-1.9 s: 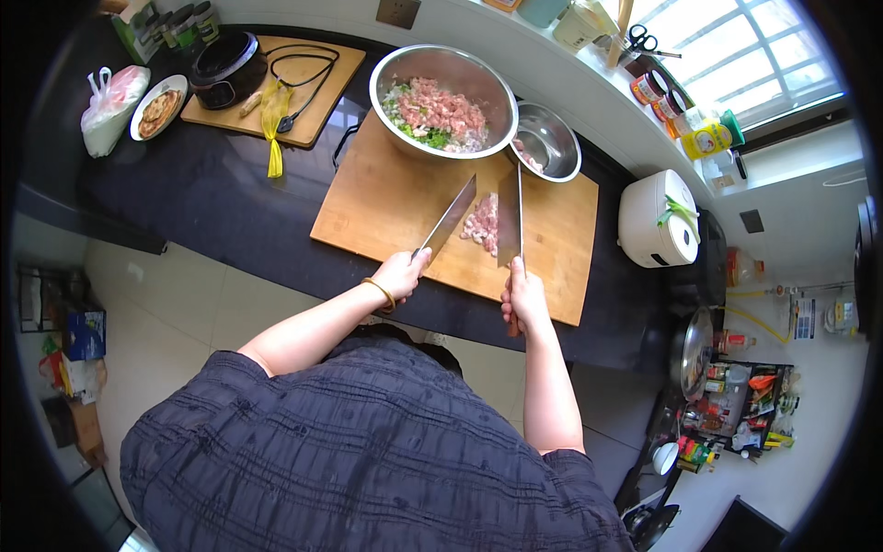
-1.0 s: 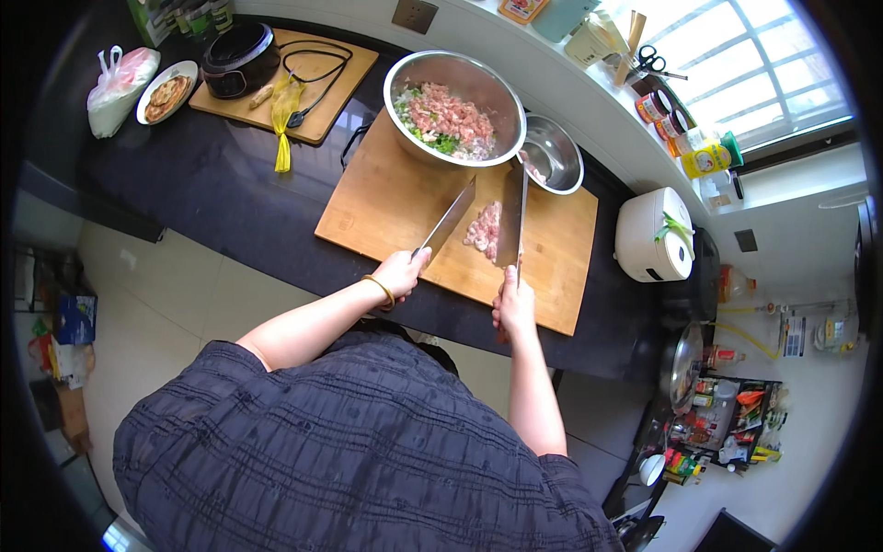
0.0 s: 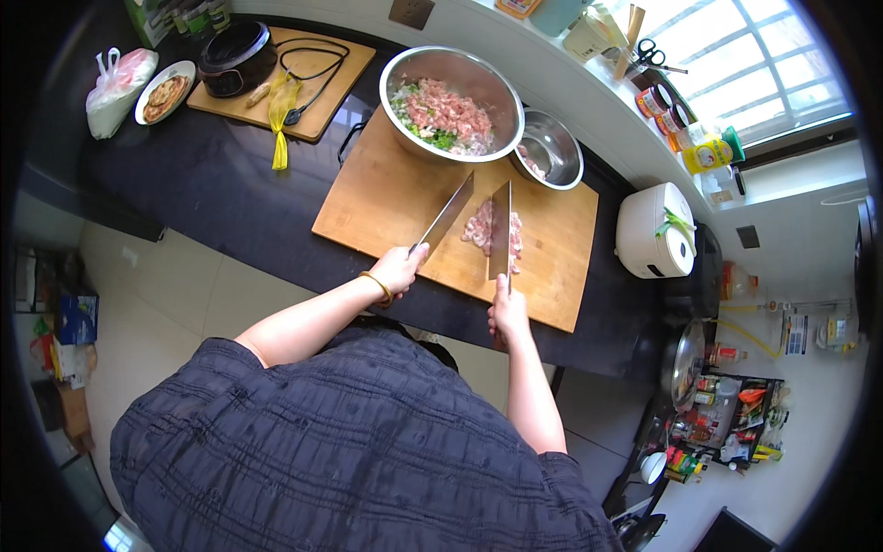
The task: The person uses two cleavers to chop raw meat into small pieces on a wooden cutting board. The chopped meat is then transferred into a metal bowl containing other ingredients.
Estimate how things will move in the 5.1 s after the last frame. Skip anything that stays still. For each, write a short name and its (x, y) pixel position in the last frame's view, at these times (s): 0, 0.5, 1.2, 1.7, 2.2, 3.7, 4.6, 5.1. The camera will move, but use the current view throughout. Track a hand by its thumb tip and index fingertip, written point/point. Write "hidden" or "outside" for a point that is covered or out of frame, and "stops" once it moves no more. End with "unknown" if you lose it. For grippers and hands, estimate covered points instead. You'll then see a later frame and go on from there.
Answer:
wooden-handled cleaver: (501, 239) (543, 234) (529, 255) (526, 259) (480, 231) (509, 227) (509, 231) (505, 249)
black-handled pointed knife: (446, 218) (442, 221) (444, 221) (444, 221) (442, 221) (438, 232) (433, 234) (426, 234)
left hand: (428, 242)/(416, 270) (424, 245)/(412, 271) (426, 244)/(413, 271) (423, 243)/(409, 268) (421, 241)/(411, 267) (424, 261)/(421, 289) (420, 262)/(419, 290) (416, 262)/(416, 291)
right hand: (500, 274)/(495, 301) (529, 278)/(518, 305) (531, 290)/(520, 316) (531, 290)/(507, 306) (478, 271)/(475, 296) (535, 261)/(540, 288) (527, 275)/(531, 289) (532, 290)/(540, 295)

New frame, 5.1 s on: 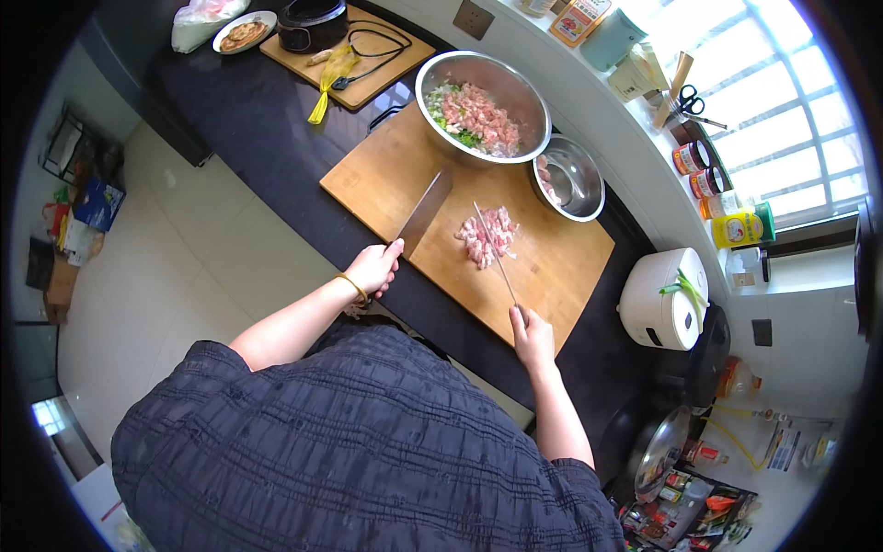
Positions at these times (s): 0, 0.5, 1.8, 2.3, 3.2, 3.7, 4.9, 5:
wooden-handled cleaver: (498, 261) (479, 252) (502, 252) (518, 254) (524, 254) (520, 245) (540, 296) (540, 301)
black-handled pointed knife: (421, 217) (416, 210) hidden (431, 219) (437, 219) (439, 218) (473, 203) (481, 209)
right hand: (512, 309)/(521, 321) (494, 298)/(513, 312) (516, 288)/(521, 312) (526, 292)/(527, 320) (534, 291)/(534, 317) (526, 281)/(529, 308) (545, 334)/(516, 351) (542, 342)/(513, 357)

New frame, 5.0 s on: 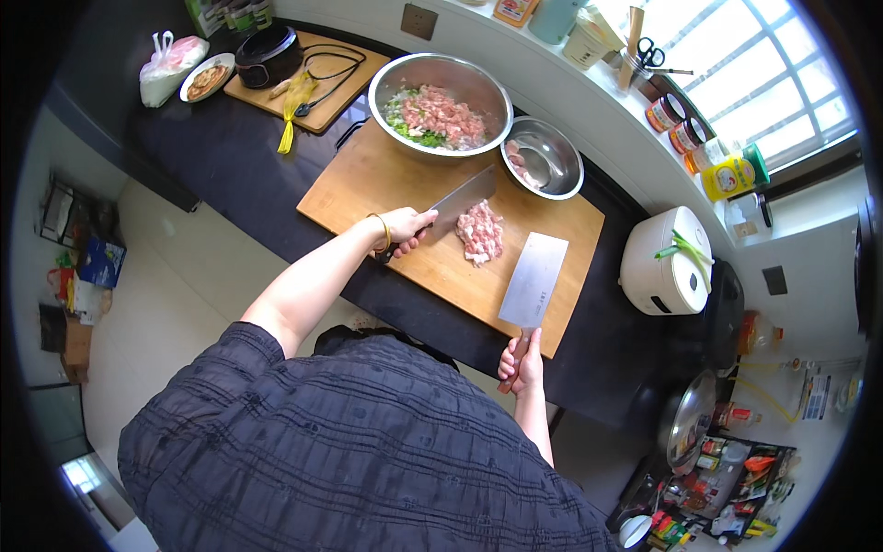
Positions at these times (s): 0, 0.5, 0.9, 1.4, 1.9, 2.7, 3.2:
wooden-handled cleaver: (533, 287) (541, 296) (547, 255) (515, 256) (526, 235) (507, 229) (498, 246)
black-handled pointed knife: (454, 206) (483, 263) (471, 233) (440, 229) (439, 231) (434, 229) (426, 228)
left hand: (437, 213)/(417, 236) (454, 285)/(431, 276) (438, 264)/(422, 282) (420, 255)/(411, 281) (421, 256)/(411, 283) (419, 254)/(410, 282) (412, 254)/(404, 282)
right hand: (542, 328)/(514, 348) (541, 335)/(517, 355) (554, 302)/(543, 331) (523, 295)/(528, 319) (537, 278)/(535, 305) (527, 271)/(531, 304) (514, 280)/(518, 311)

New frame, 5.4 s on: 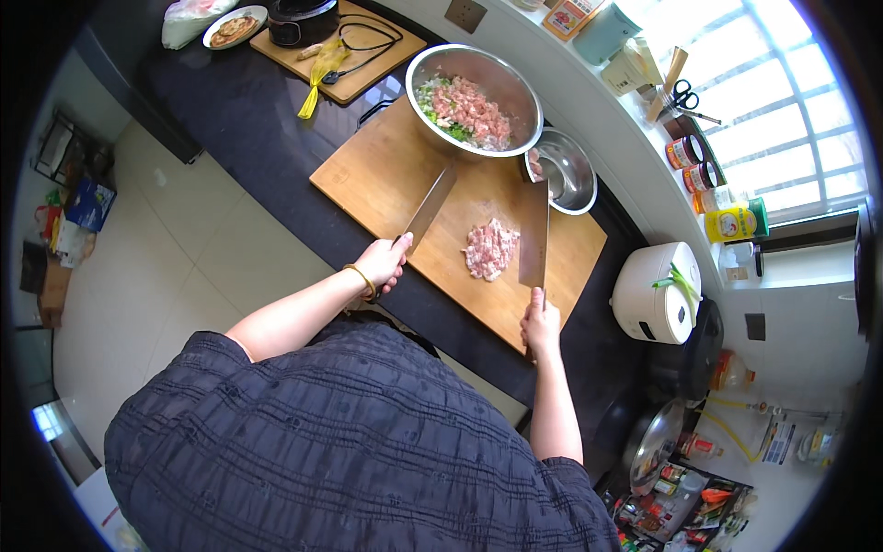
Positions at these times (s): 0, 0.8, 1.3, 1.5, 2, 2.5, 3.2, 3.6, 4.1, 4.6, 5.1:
wooden-handled cleaver: (534, 241) (531, 240) (526, 245) (523, 254) (538, 255) (487, 281) (512, 260) (525, 267) (524, 257) (526, 254) (536, 251)
black-handled pointed knife: hidden hidden (428, 209) (428, 209) (429, 208) (418, 211) hidden hidden (409, 202) (445, 213) (465, 218)
right hand: (529, 292)/(525, 318) (540, 285)/(533, 316) (540, 285)/(536, 316) (533, 292)/(529, 321) (544, 292)/(537, 321) (484, 339)/(495, 350) (519, 302)/(505, 325) (516, 317)/(517, 316) (526, 299)/(527, 309) (531, 290)/(527, 307) (537, 291)/(534, 302)

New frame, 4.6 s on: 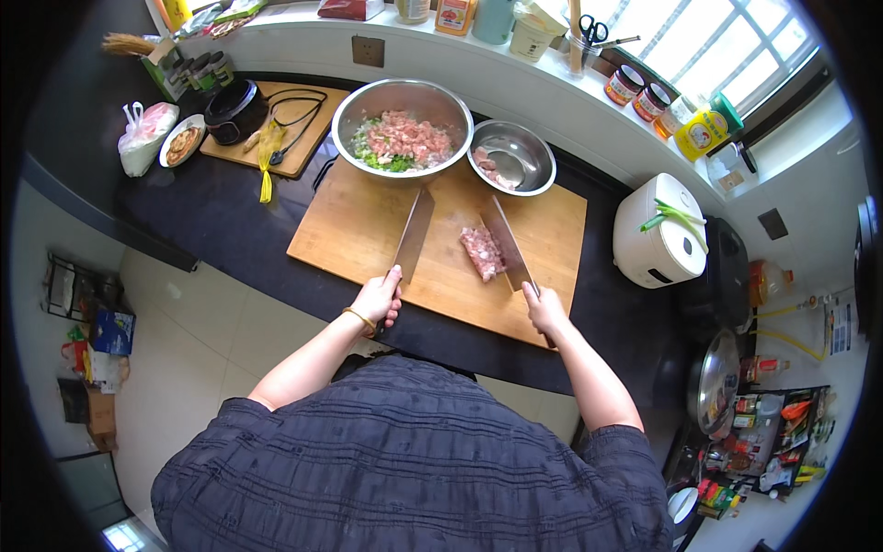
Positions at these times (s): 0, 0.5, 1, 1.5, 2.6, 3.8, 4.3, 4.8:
wooden-handled cleaver: (508, 250) (514, 244) (512, 230) (512, 244) (512, 236) (511, 246) (515, 236) (517, 249)
black-handled pointed knife: (413, 241) (434, 239) (433, 238) (431, 239) (430, 238) (420, 242) stops
left hand: (397, 267)/(397, 294) (420, 265)/(414, 292) (419, 265)/(413, 292) (419, 268)/(413, 295) (419, 266)/(414, 295) (410, 269)/(406, 299) stops

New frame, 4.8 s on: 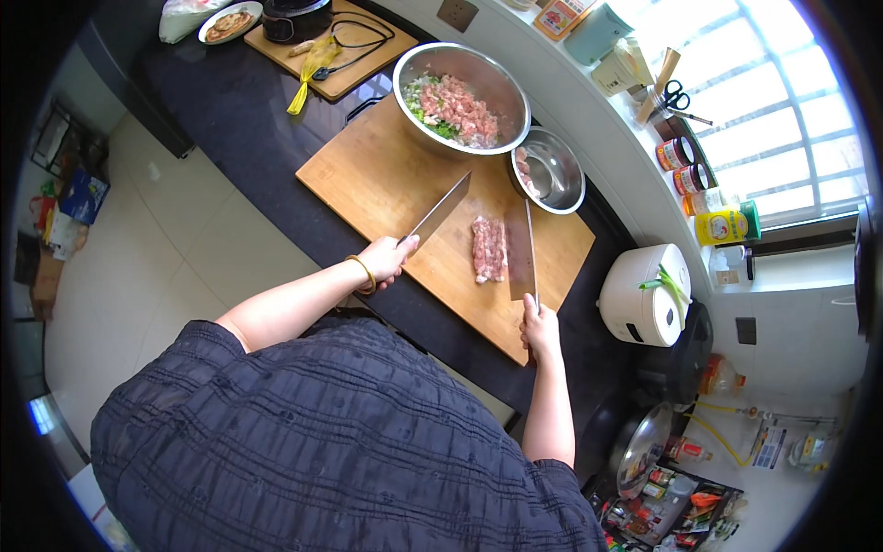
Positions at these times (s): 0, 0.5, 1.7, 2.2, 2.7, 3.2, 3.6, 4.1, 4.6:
wooden-handled cleaver: (521, 257) (494, 285) (537, 266) (522, 271) (532, 247) (522, 261) (535, 243) (517, 263) (512, 268)
black-handled pointed knife: (437, 214) (428, 211) (416, 208) (424, 208) (428, 212) stops
left hand: (417, 238)/(401, 263) (408, 231)/(395, 257) (394, 221)/(380, 248) (401, 223)/(387, 250) (405, 230)/(392, 256) (405, 230)/(391, 256) unknown
right hand: (526, 295)/(525, 318) (490, 336)/(500, 342) (534, 314)/(523, 327) (512, 310)/(512, 320) (524, 292)/(525, 304) (520, 300)/(524, 311) (520, 292)/(523, 303) (512, 302)/(517, 315) (503, 306)/(507, 316)

